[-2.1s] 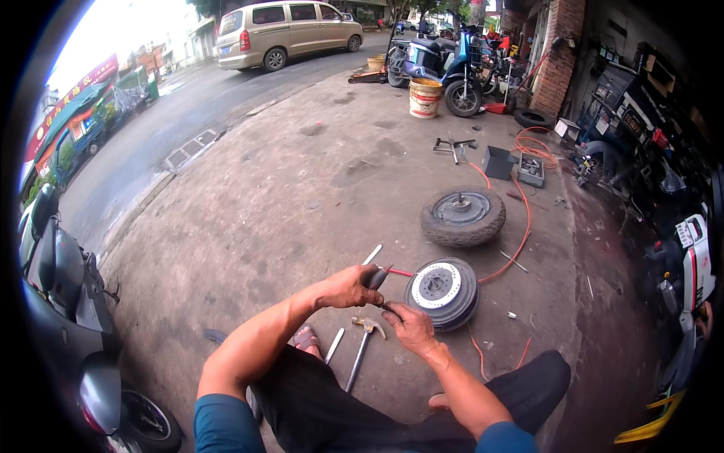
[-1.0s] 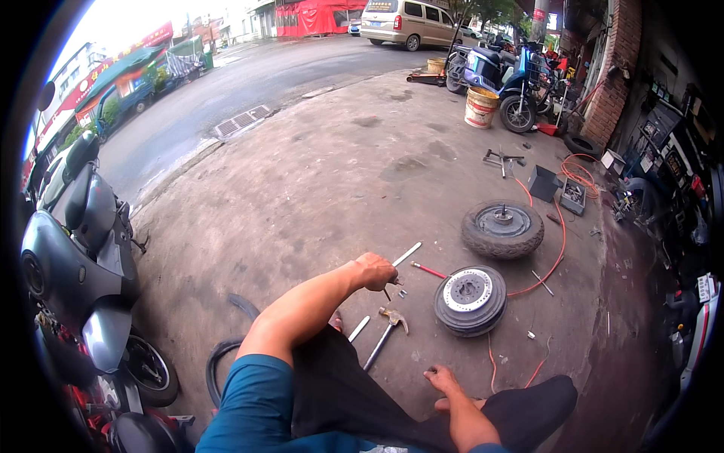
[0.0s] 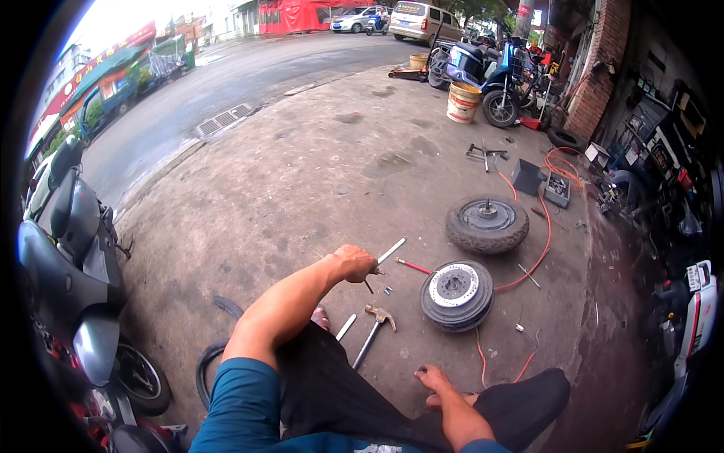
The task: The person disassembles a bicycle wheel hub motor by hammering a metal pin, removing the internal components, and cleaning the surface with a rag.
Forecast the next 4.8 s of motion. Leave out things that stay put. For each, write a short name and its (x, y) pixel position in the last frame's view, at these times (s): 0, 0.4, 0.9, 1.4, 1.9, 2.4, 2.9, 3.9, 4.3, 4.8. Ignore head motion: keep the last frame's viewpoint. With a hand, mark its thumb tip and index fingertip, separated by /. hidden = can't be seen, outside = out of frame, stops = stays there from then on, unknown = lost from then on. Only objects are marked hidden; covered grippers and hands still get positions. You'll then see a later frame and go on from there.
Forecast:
right hand: (415, 374)/(420, 370) (414, 374)/(419, 371) (414, 374)/(419, 372) (412, 378)/(417, 374) (408, 381)/(413, 376) stops

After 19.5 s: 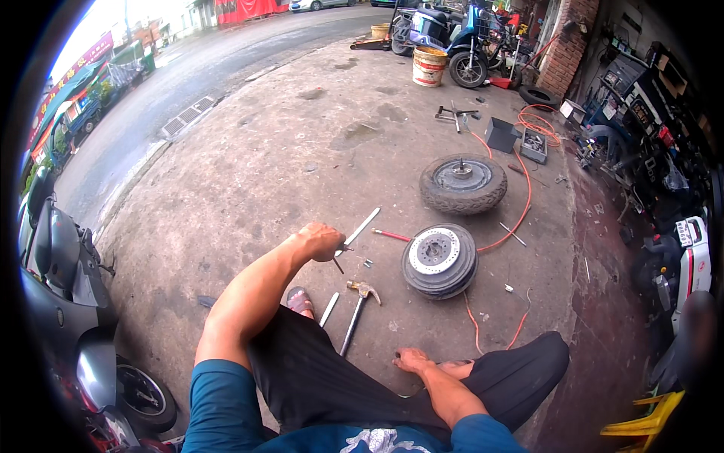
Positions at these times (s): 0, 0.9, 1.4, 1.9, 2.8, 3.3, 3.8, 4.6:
T-handle hex wrench: (337, 255) (328, 250) (328, 252) (329, 252) (329, 251) (334, 240) (350, 238) (359, 248)
left hand: (330, 249)/(337, 247) (321, 249)/(329, 245) (321, 249)/(329, 246) (322, 252)/(331, 250) (325, 251)/(332, 244) (324, 245)/(327, 242) (339, 239)/(341, 233) (355, 253)/(356, 235)
right hand: (395, 361)/(399, 355) (388, 362)/(393, 358) (386, 362)/(391, 357) (388, 363)/(393, 358) (390, 361)/(394, 355) (391, 361)/(395, 354) (396, 360)/(400, 352) (462, 277)/(470, 281)

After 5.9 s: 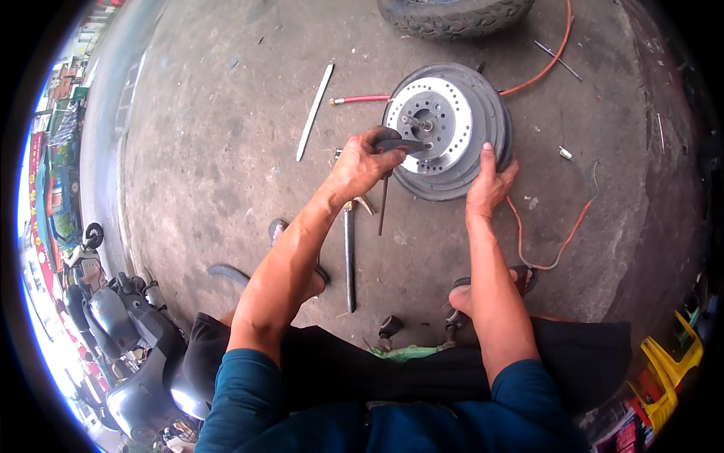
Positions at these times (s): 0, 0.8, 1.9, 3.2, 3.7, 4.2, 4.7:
T-handle hex wrench: (391, 153) (402, 141) (432, 230) (432, 230) (432, 230) (416, 218) (372, 180)
hub motor wheel with brake disc: (447, 131) (447, 132) (453, 145) (435, 151) (430, 151) (423, 149) (407, 142)
short dark metal tube: (386, 135) (392, 125) (293, 116) (381, 203) (380, 213) (380, 223) hidden
left hand: (400, 156)/(399, 146) (422, 149)/(410, 138) (293, 92)/(301, 115) (370, 184)/(376, 202) (366, 185)/(371, 202) (400, 234)/(387, 227) (356, 196)/(353, 203)
right hand: (488, 144)/(511, 151) (488, 145)/(508, 152) (510, 171)/(516, 166) (495, 174)/(496, 167) (496, 174)/(488, 167) (483, 163)/(496, 164) (450, 145)/(479, 143)

